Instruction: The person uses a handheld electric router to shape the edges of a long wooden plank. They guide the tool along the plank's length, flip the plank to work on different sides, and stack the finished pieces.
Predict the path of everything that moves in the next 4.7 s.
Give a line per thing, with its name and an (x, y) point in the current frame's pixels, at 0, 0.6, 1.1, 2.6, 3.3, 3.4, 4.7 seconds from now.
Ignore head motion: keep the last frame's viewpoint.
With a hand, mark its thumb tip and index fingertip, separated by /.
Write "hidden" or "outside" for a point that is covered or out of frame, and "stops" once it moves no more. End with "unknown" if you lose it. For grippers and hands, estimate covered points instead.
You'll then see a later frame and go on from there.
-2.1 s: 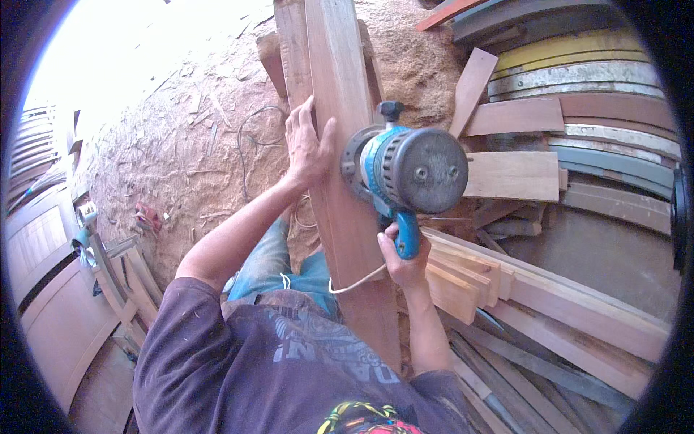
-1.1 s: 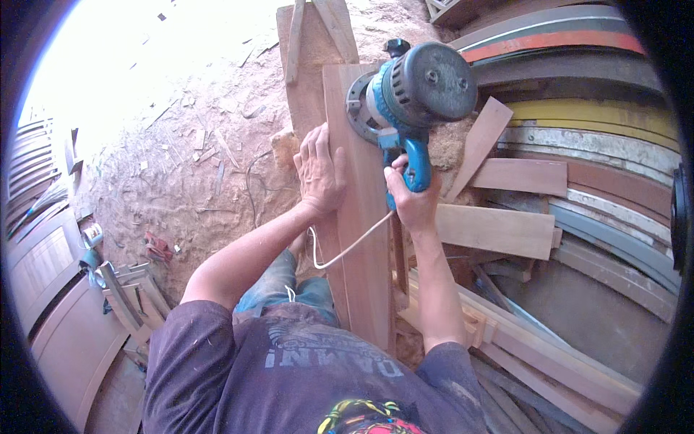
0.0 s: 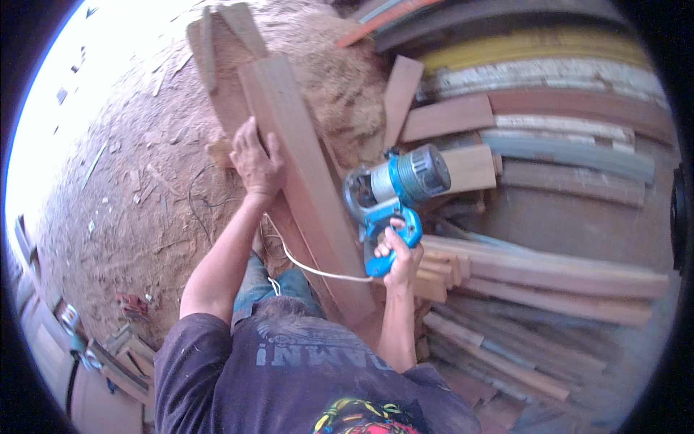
blue electric router: (396, 193) (405, 322) (398, 305) (411, 312) (411, 314) (410, 313) (405, 308)
short wooden plank: (304, 184) (286, 182) (281, 162) (278, 158) (264, 158) (264, 158) (363, 168)
left hand: (272, 135)/(252, 118) (298, 145)/(296, 119) (317, 221)/(315, 216) (256, 219)/(273, 246) (259, 231)/(266, 245) (260, 232)/(266, 244) (368, 172)/(346, 171)
right hand: (389, 229)/(395, 220) (389, 343)/(394, 339) (390, 328)/(392, 323) (401, 328)/(403, 324) (405, 329)/(405, 328) (405, 329)/(405, 328) (389, 334)/(390, 329)

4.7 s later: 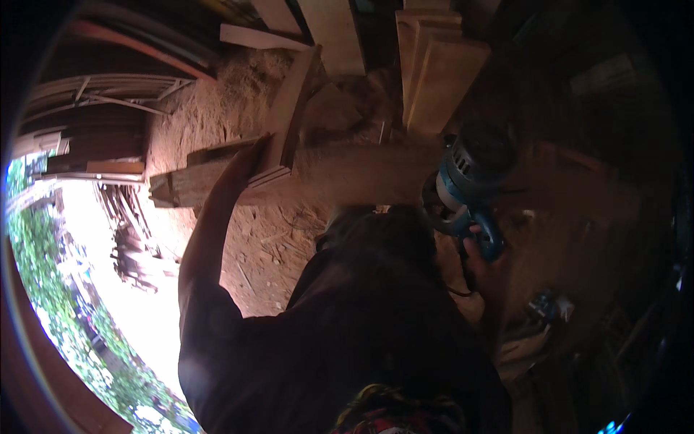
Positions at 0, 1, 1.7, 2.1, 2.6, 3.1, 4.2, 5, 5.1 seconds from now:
blue electric router: (468, 182) (455, 185) (523, 181) (583, 204) (577, 204) (581, 211) stops
short wooden plank: (287, 119) (311, 18) stops
left hand: (266, 134)/(274, 145) (290, 63)/(302, 64) (278, 131)/(284, 126) (321, 138)/(316, 134) (436, 61)/(433, 34) (417, 73)/(421, 49) (446, 17)/outside unknown
right hand: (468, 240)/(472, 229) (421, 246)/(431, 241) (513, 238)/(517, 228) (567, 240)/(570, 234) (569, 247)/(572, 240) (588, 247)/(584, 241) (577, 245)/(578, 242) stops

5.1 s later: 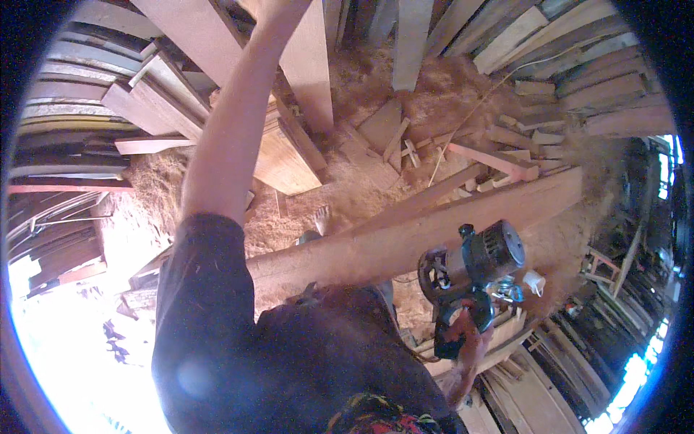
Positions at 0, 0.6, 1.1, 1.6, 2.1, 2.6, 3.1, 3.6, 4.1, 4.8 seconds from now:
blue electric router: (472, 269) (472, 260) (471, 263) (469, 279) (471, 279) (465, 321) (470, 309) (460, 303) (463, 294) (462, 288)
long mortised wooden plank: (195, 35) (118, 109) (184, 348) (248, 299) (332, 255) (374, 247) (364, 243) (318, 251) (333, 265) (313, 264)
left hand: outside (164, 286)/(123, 154) outside/(172, 430) (224, 374)/(227, 371) (245, 320)/(249, 322) (218, 308)/(222, 309) (212, 309)/(216, 296) (225, 334)/(228, 301) (249, 329)/(254, 296) (265, 302)/(273, 299)
right hand: (461, 313)/(466, 303) (462, 308)/(466, 298) (473, 301)/(475, 291) (480, 300)/(482, 291) (477, 299)/(479, 290) (477, 315)/(476, 309) (471, 320)/(472, 320) (465, 307)/(466, 312) (470, 299)/(472, 305) (465, 287)/(466, 291)

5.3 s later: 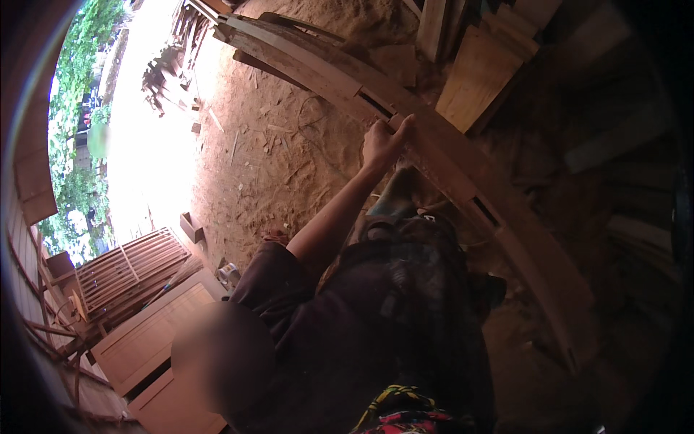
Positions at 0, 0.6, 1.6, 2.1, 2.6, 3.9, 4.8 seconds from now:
blue electric router: (486, 293) (473, 292) (446, 310) (475, 298) (465, 316) (392, 80) outside
long mortised wooden plank: (423, 141) (440, 159) (463, 169) (409, 139) (392, 120) (300, 57) (324, 51)
left hand: (411, 121)/(397, 135) (419, 113)/(414, 111) (410, 156)/(448, 117) (426, 194)/(468, 159) (430, 186)/(470, 152) (331, 198)/(329, 200) (260, 32)/(249, 39)
right hand: (485, 301)/(482, 303) (470, 298)/(467, 295) (446, 309)/(443, 305) (470, 293)/(469, 291) (448, 334)/(452, 331) (413, 130)/(418, 118) (271, 2)/outside

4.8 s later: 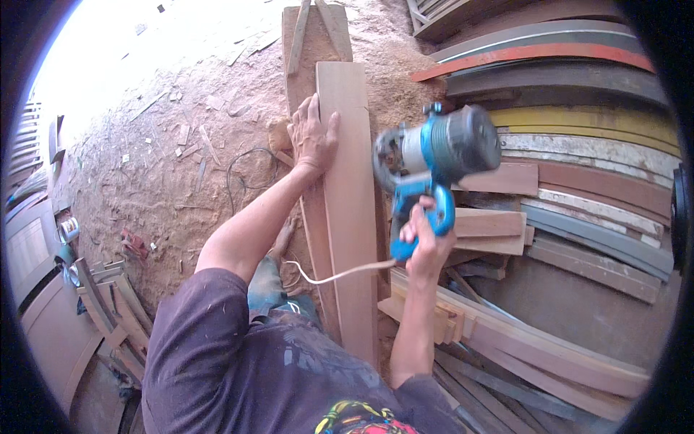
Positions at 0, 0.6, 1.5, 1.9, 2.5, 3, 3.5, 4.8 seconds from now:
blue electric router: (436, 157) (401, 64) (398, 69) (396, 73) (397, 110) (397, 151) (398, 181) (392, 272)
long mortised wooden plank: (352, 217) (350, 211) (351, 241) stops
left hand: (337, 117)/(313, 94) (339, 122)/(316, 99) (359, 82)/(317, 75) (359, 89)/(317, 72) (361, 123)/(314, 93) (360, 161)/(315, 129) (357, 192)/(315, 158) (358, 273)/(322, 249)
right hand: (418, 208)/(422, 202) (382, 109)/(385, 112) (376, 121)/(380, 121) (378, 129)/(381, 129) (379, 168)/(382, 168) (378, 210)/(380, 209) (377, 236)/(380, 237) (375, 308)/(376, 309)

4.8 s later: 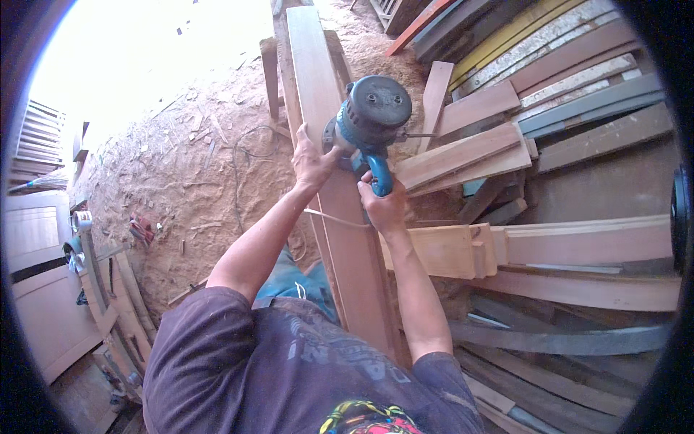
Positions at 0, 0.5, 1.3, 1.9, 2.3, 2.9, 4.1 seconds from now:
blue electric router: (369, 119) (376, 160) (389, 197) (397, 244) (401, 266) (404, 306) (408, 360)
left hand: (340, 146)/(302, 124) (342, 182)/(304, 157) (354, 215)/(316, 191) (363, 256)/(325, 230) (368, 280)/(331, 255) (370, 314)/(335, 295) (376, 363)/(348, 351)
right hand: (364, 181)/(365, 181) (367, 221)/(369, 219) (379, 256)/(381, 256) (385, 295)/(387, 296) (389, 316)/(391, 316) (390, 347)/(391, 347) (391, 390)/(395, 388)

